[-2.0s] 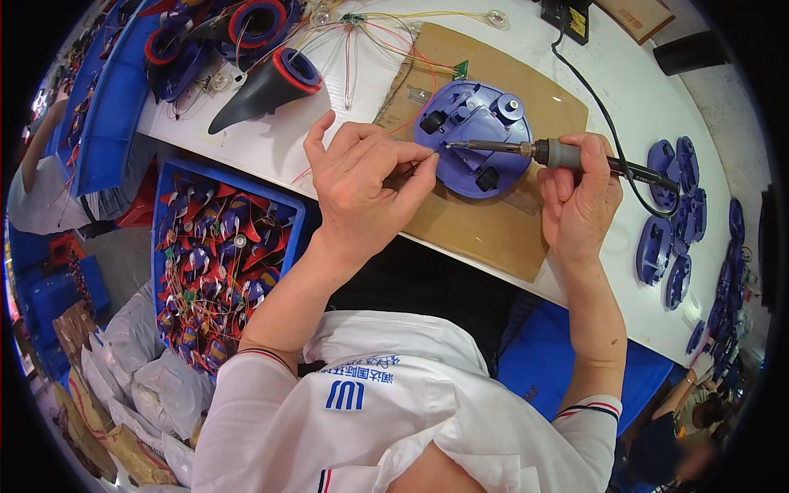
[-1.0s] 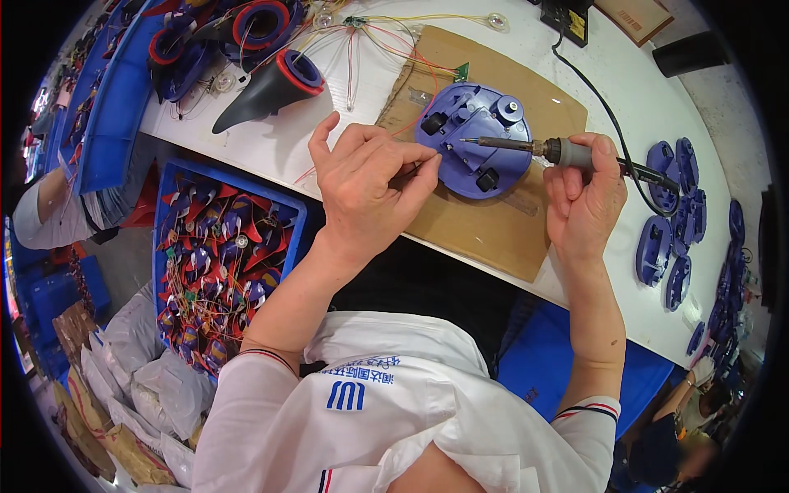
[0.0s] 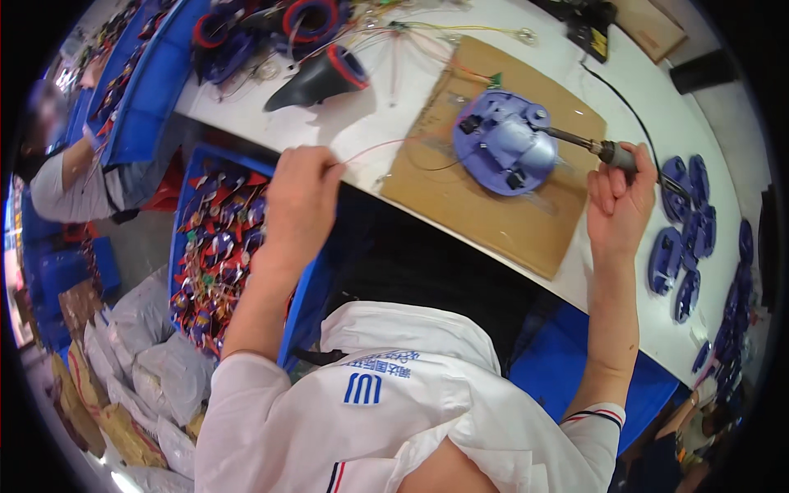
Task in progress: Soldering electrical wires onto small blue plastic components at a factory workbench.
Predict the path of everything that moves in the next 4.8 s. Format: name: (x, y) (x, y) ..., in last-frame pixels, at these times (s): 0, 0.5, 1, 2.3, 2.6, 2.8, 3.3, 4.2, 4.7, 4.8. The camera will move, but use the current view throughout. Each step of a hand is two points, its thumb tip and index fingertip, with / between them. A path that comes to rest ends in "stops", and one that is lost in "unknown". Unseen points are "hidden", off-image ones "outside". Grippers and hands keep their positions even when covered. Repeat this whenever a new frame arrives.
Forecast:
left hand: (338, 173)/(339, 158) (400, 159)/(418, 131) (471, 114)/(487, 104) (510, 137)/(514, 134) (510, 136)/(514, 134) (508, 136)/(514, 134) (507, 134)/(514, 135) (507, 134)/(514, 135) stops

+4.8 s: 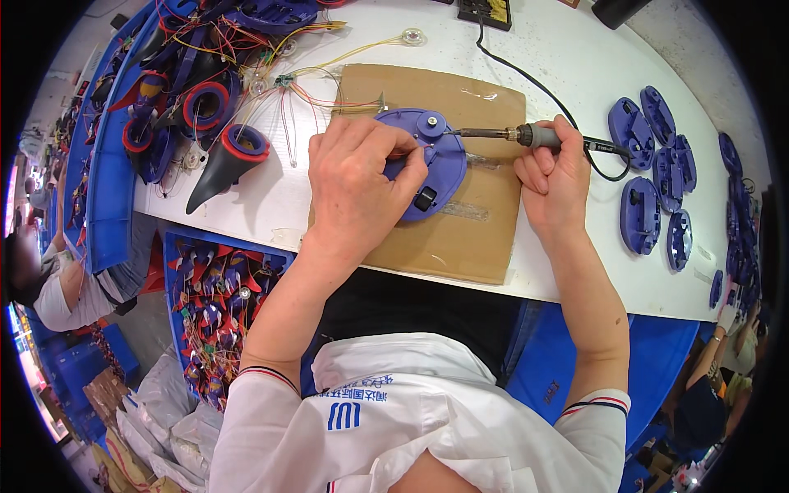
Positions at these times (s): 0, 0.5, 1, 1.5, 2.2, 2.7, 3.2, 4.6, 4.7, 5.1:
soldering iron: (538, 136) (554, 132) (566, 131) (564, 130) (558, 133) (562, 107) (635, 61) (601, 105) (591, 106) (570, 111)
blue plastic toy base: (412, 163) (418, 158) (318, 115) (302, 110) (300, 52) (288, 56) stops
blue plastic toy base: (631, 133) (631, 133) (631, 133) (631, 133) (631, 133) (631, 133) (633, 148) (413, 174) (399, 179) (415, 175)
black and red toy head with wires: (231, 160) (231, 160) (231, 160) (213, 146) (292, 42) (282, 44) stops
left hand: (406, 153)/(408, 159) (430, 197)/(420, 104) (283, 122)/(262, 97) (220, 165)/(187, 138) (343, 67)/(316, 13) (399, 116)/(414, 77) (600, 149)/(604, 123) (427, 222)/(428, 125) (392, 220)/(366, 136) (426, 254)/(404, 130)
right hand: (561, 119)/(540, 125) (575, 121)/(560, 127) (583, 118)/(572, 125) (580, 120)/(570, 130) (576, 121)/(568, 133) (582, 100)/(573, 113) (656, 63)/(649, 76) (616, 95)/(604, 97) (609, 102)/(595, 105) (587, 106)/(572, 110)

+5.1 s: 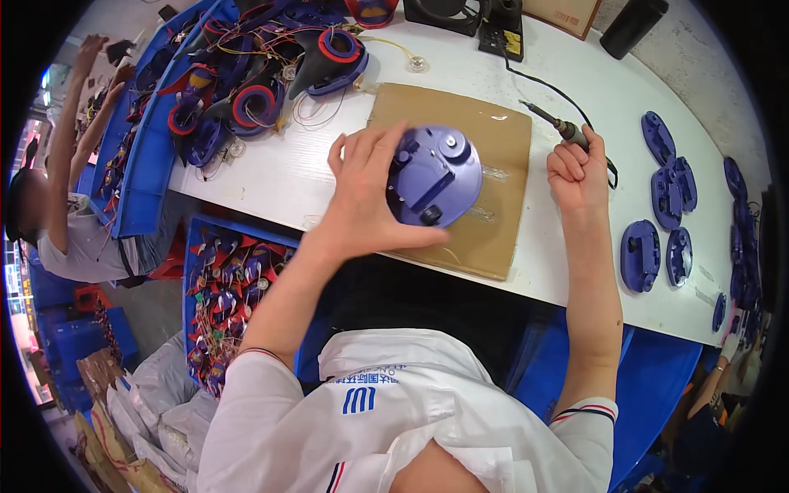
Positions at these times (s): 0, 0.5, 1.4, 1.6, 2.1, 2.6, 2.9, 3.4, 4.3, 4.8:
soldering iron: (572, 133) (592, 126) (590, 125) (587, 125) (579, 128) (571, 135) (581, 130) (582, 132) (569, 137) (562, 140)
purple and red toy head with wires: hidden hidden (191, 386) (154, 370) (95, 360) (69, 212) (155, 98) (265, 123) (249, 156) (249, 156)
left hand: (439, 248)/(428, 139) (408, 214)/(353, 163) (190, 374)/(185, 374) (151, 361)/(150, 352) (106, 349)/(100, 337) (81, 228)/(80, 179) (171, 104)/(175, 53) (294, 131)/(311, 119) (401, 177)/(396, 173) (403, 170)/(399, 170)
right hand: (587, 129)/(573, 132) (599, 123)/(598, 134) (593, 123)/(594, 128) (592, 123)/(592, 129) (587, 125)/(581, 130) (580, 127)/(570, 133) (590, 123)/(579, 127) (592, 122)/(577, 125) unknown

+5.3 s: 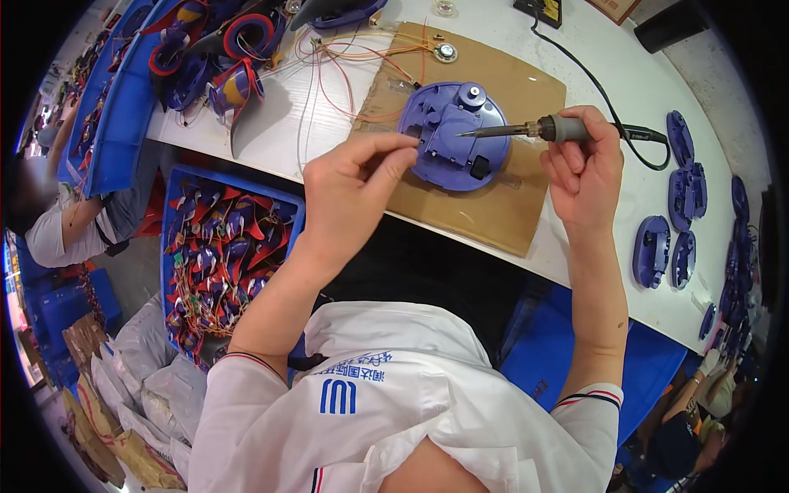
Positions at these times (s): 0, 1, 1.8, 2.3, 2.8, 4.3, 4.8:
soldering iron: (561, 128) (534, 140) (543, 138) (551, 136) (567, 132) (563, 124) (565, 124)
left hand: (405, 162)/(406, 151) (407, 175)/(408, 178) (410, 172)/(409, 179) (410, 171)/(410, 177) (408, 150)/(403, 148) (450, 123)/(453, 127) unknown
right hand: (593, 113)/(567, 112) (567, 118)/(540, 123) (577, 117)/(548, 120) (585, 115)/(554, 114) (598, 116)/(568, 113) (586, 115)/(567, 117) unknown

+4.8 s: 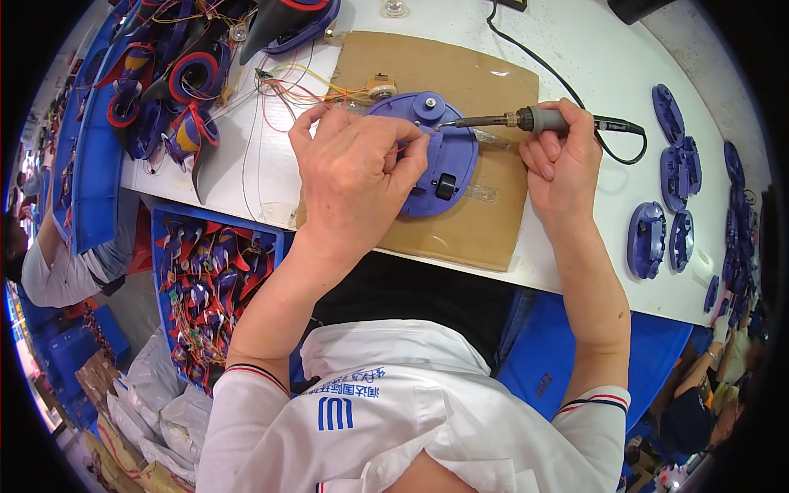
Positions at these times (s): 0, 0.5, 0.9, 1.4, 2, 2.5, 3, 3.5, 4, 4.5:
soldering iron: (541, 119) (543, 118) (545, 117) (546, 116) (572, 112) (584, 109) (588, 107) (578, 108) stops
blue plastic toy base: (422, 153) (422, 153) (422, 153) (422, 153) (423, 151) (423, 150) (357, 106) (324, 112) (344, 75) outside
purple and red toy head with wires: (191, 136) (191, 136) (191, 136) (191, 136) (191, 136) (191, 136) (191, 136) (196, 135) (315, 54) outside

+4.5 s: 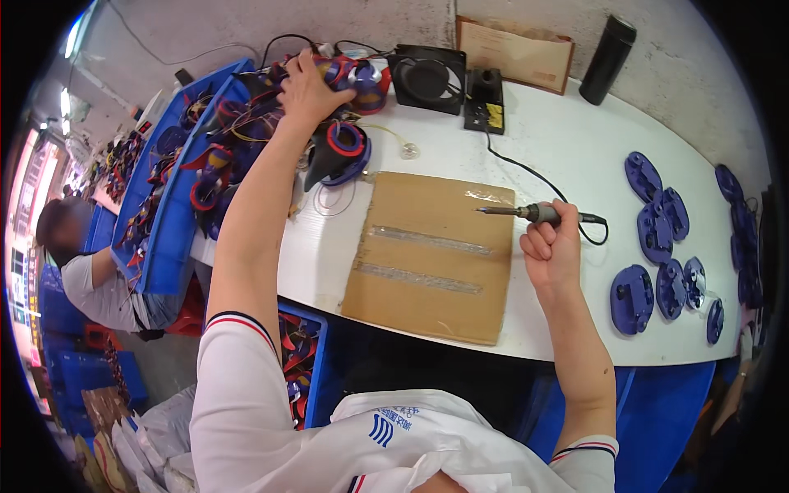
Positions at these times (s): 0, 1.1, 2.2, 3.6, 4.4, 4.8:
soldering iron: (542, 213) (577, 174) (570, 188) (561, 193) (561, 195) (553, 200)
blue plastic toy base: (631, 299) (437, 232) (422, 258) stops
purple and red horned toy head with wires: hidden hidden hidden (111, 370) (280, 221) (294, 246)
left hand: (351, 87)/(312, 53) (463, 277)/(428, 208) (345, 285)/(329, 269) (103, 371)/(109, 345) (293, 220)/(305, 203) (326, 282)/(332, 273)
right hand: (558, 201)/(545, 207) (593, 165)/(588, 183) (574, 184)/(575, 195) (569, 189)/(566, 197) (573, 190)/(561, 194) (564, 193)/(561, 206)

